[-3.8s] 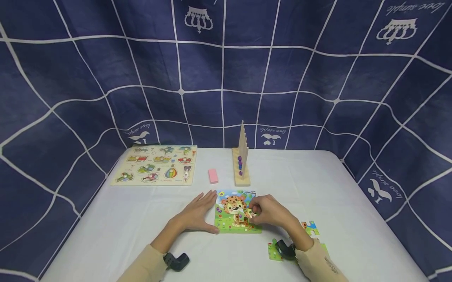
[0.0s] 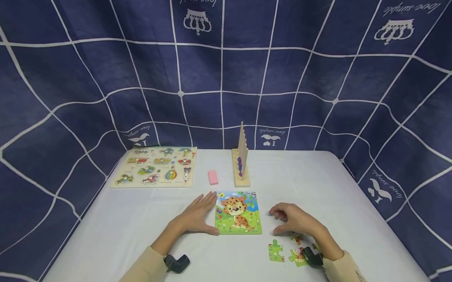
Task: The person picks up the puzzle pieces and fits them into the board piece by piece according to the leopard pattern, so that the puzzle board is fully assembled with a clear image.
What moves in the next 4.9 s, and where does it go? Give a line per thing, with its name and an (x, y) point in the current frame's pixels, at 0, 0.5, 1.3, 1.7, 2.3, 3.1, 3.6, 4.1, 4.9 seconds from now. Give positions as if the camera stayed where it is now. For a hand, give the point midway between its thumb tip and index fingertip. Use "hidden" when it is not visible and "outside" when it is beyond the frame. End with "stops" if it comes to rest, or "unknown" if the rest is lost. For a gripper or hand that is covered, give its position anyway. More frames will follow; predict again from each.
puzzle piece with leopard face: hidden (294, 228) (295, 230) (294, 229) (291, 227) (288, 223) (283, 221) (274, 215) (243, 211)
right hand: (270, 227) (288, 234) (293, 238) (291, 236) (288, 232) (286, 228) (281, 226) (272, 220) (246, 215)

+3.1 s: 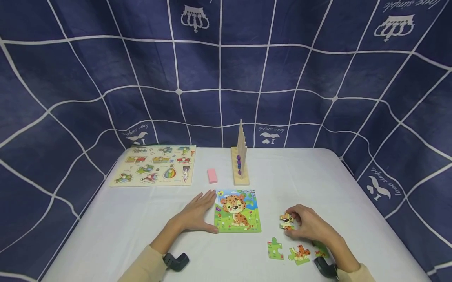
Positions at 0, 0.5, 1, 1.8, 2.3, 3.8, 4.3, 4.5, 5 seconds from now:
puzzle piece with leopard face: (287, 221) (282, 219) (273, 213) (242, 209) (237, 208) stops
right hand: (285, 226) (280, 224) (271, 218) (245, 213) (235, 212) stops

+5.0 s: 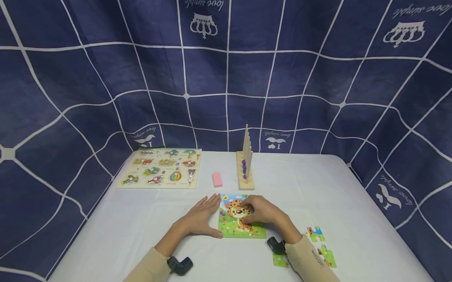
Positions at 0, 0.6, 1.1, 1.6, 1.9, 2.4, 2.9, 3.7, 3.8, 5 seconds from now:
right hand: (239, 217) (239, 217) (241, 218) (269, 225) (293, 228) (314, 238) (321, 240) (322, 242) stops

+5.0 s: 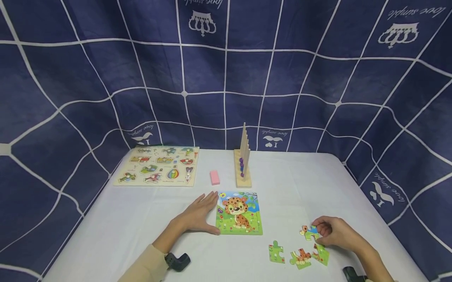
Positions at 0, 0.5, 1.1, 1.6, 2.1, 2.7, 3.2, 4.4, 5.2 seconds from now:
blue and green puzzle piece: (310, 232) (308, 227) (289, 220) (272, 215) (259, 213) (253, 210) stops
right hand: (315, 239) (313, 235) (294, 226) (275, 221) (262, 219) (254, 214) (252, 215) stops

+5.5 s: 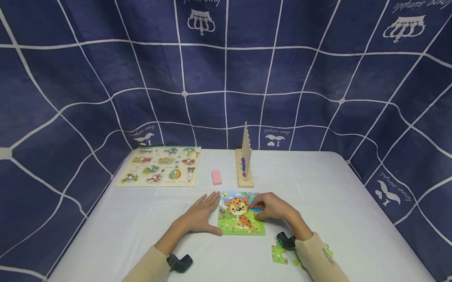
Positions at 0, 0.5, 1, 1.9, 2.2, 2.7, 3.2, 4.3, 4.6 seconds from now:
green grass corner puzzle piece: (279, 254) (279, 254) (279, 254) (279, 254) (279, 254) (279, 253) (278, 253) (272, 234) (264, 227)
right hand: (251, 218) (252, 218) (258, 220) (272, 245) (277, 254) (278, 259) (278, 260) (272, 239) (265, 230)

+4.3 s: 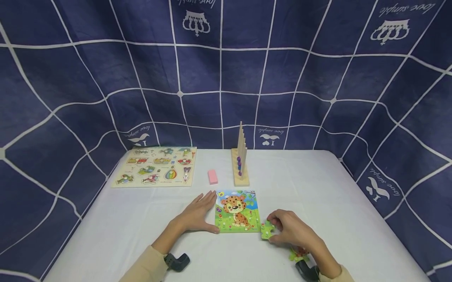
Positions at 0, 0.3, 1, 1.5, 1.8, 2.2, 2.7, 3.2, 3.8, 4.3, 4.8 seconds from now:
green grass corner puzzle piece: (268, 230) (260, 224) (246, 219) (237, 219) (231, 221) (226, 223) stops
right hand: (267, 235) (260, 227) (245, 223) (236, 222) (229, 225) (224, 225) stops

